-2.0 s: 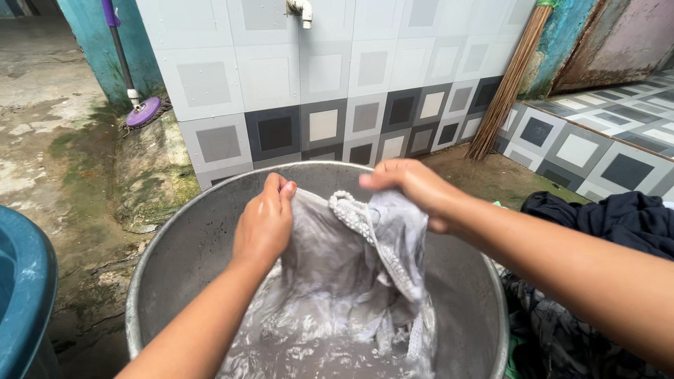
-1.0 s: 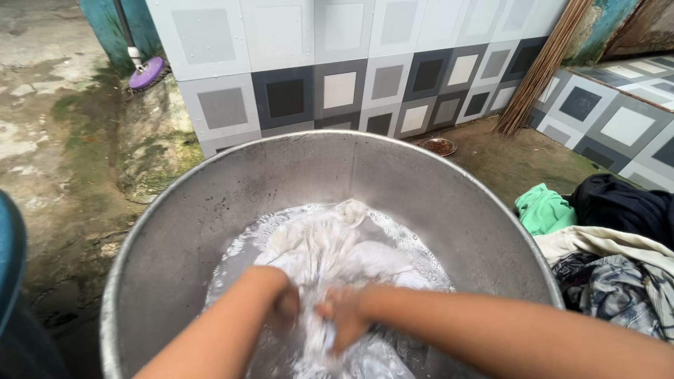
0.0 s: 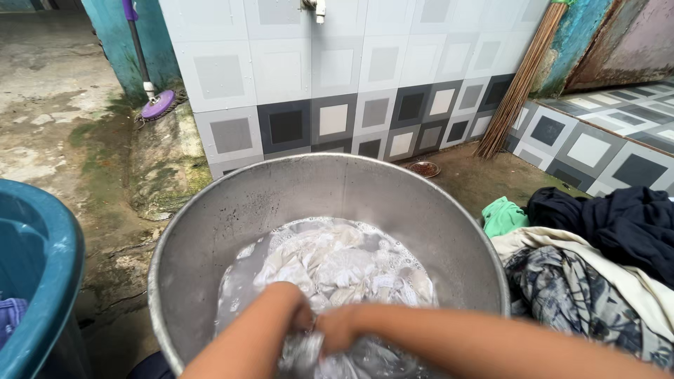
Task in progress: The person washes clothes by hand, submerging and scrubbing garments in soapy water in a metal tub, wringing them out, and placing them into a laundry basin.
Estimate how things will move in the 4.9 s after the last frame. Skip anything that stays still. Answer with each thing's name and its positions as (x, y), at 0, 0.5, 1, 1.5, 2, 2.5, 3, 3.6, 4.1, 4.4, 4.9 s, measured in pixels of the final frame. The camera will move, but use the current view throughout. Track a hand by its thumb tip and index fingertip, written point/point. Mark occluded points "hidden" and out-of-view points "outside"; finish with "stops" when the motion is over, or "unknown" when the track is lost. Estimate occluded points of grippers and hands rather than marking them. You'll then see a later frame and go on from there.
gray floral garment: (332, 290) (380, 274) (445, 286) (406, 296) (383, 291) (430, 235) (435, 210) (425, 233) (332, 285) (364, 257) (384, 205)
left hand: (298, 334)/(301, 335) (381, 248)/(362, 228) (368, 267)/(345, 244) outside (359, 19)/(351, 58) (283, 237)/(270, 197) (310, 88)/(261, 83) (273, 229)/(261, 217) (324, 99)/(314, 122) outside/(364, 16) (219, 81)/(224, 93)
right hand: (322, 360)/(323, 339) (425, 188)/(408, 191) (563, 148)/(526, 148) (530, 247)/(448, 184) (406, 223)/(392, 251) outside outside outside (435, 259)/(405, 196) (366, 332)/(362, 291) (471, 102)/(441, 108)

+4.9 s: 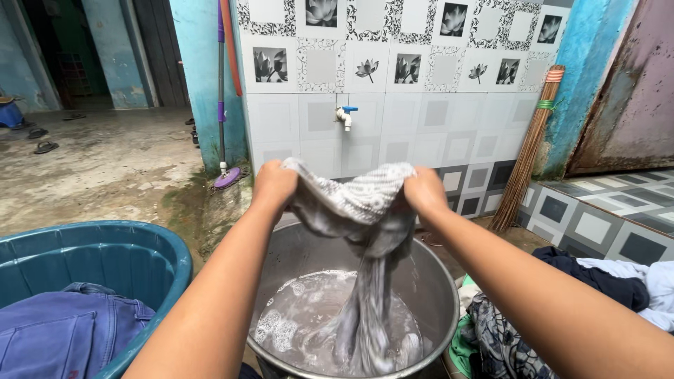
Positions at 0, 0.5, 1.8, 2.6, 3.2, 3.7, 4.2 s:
gray floral garment: (363, 232) (379, 188) (338, 322) (377, 171) (377, 182) (341, 303) (338, 305)
left hand: (288, 169)/(288, 173) (291, 168)/(293, 170) (298, 321)/(300, 314) (369, 254)/(355, 236) (334, 149)/(332, 136) (303, 276)/(309, 278) (299, 298)/(301, 299)
right hand: (408, 180)/(397, 182) (429, 98)/(419, 86) (360, 308)/(350, 300) (416, 91)/(414, 84) (450, 75)/(445, 63) (344, 283)/(339, 268) (354, 361)/(348, 356)

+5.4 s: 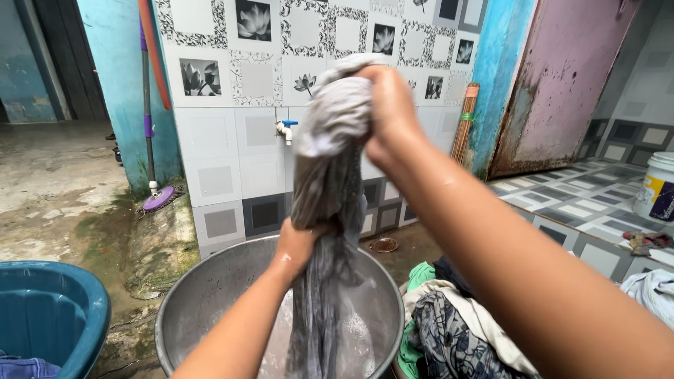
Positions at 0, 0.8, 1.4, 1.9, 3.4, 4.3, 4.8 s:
gray floral garment: (329, 200) (292, 300) (229, 308) (185, 324) (194, 358) (114, 281) (122, 318)
left hand: (329, 226)/(322, 218) (332, 196)/(321, 202) (176, 259)/(209, 226) (191, 291)/(219, 277) (210, 355)/(213, 295) (2, 202)/(67, 196) (33, 235)/(101, 229)
right hand: (359, 78)/(352, 74) (333, 209)/(274, 247) (227, 237)/(195, 241) (195, 178)/(160, 211) (183, 314)/(183, 305) (182, 314)/(173, 324) (204, 286)/(128, 306)

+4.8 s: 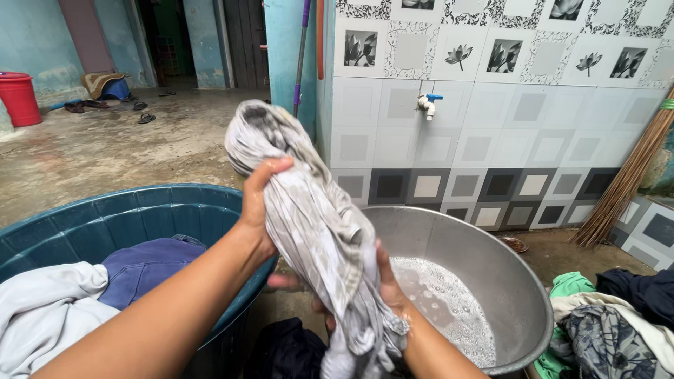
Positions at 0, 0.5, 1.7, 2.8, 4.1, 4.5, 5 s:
gray floral garment: (321, 237) (303, 274) (314, 223) (313, 262) (313, 294) (294, 330) (322, 307)
left hand: (285, 159)/(315, 166) (309, 234)/(281, 225) (299, 187)/(309, 190) (340, 190)/(316, 208) (336, 218)/(338, 213) (306, 272)/(303, 257) (342, 231)/(320, 213)
right hand: (381, 229)/(318, 231) (309, 286)/(302, 269) (383, 213)/(363, 214) (344, 240)/(345, 238) (318, 285)/(280, 309) (280, 324)/(273, 332) (309, 289)/(299, 295)

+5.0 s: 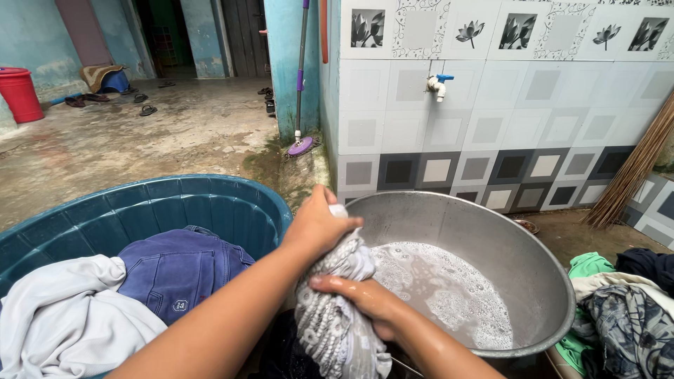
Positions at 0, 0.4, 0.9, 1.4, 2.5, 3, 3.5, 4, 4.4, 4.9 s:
gray floral garment: (337, 300) (381, 276) (359, 287) (357, 281) (354, 192) (303, 267) (295, 306) (352, 271) (556, 174) outside
left hand: (355, 220)/(331, 202) (342, 165)/(381, 196) (381, 205)/(374, 204) (384, 189)/(368, 185) (318, 112)/(320, 108) (294, 202)/(305, 217) (320, 230)/(328, 241) (350, 190)/(359, 199) (465, 122)/(481, 154) outside
right hand: (323, 281)/(311, 287) (352, 260)/(326, 276) (344, 238)/(335, 235) (359, 225)/(346, 225) (401, 221)/(361, 228) (348, 231)/(343, 240) (303, 342)/(322, 330) (381, 294)/(380, 279) (655, 116)/(645, 132) outside

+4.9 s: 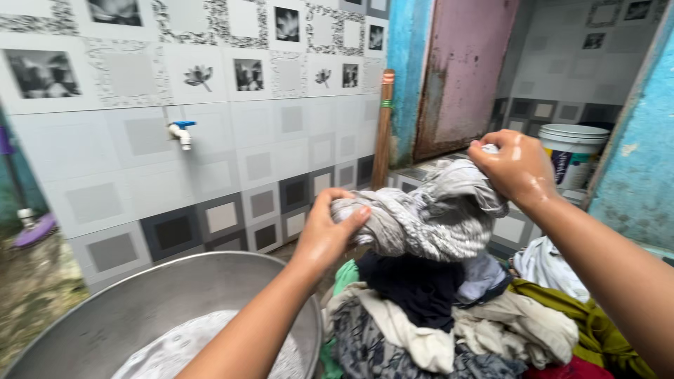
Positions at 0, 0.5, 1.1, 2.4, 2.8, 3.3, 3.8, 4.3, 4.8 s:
gray floral garment: (421, 216) (426, 249) (468, 219) hidden hidden hidden hidden hidden hidden
left hand: (369, 212)/(355, 203) (365, 247)/(361, 240) (416, 201)/(404, 190) (387, 264)/(397, 228) outside/(40, 362) outside outside outside outside
right hand: (473, 147)/(482, 145) (474, 228)/(477, 228) (513, 174)/(518, 175) (441, 254)/(432, 225) (149, 347)/(128, 320) outside outside outside (162, 159)/(157, 164)

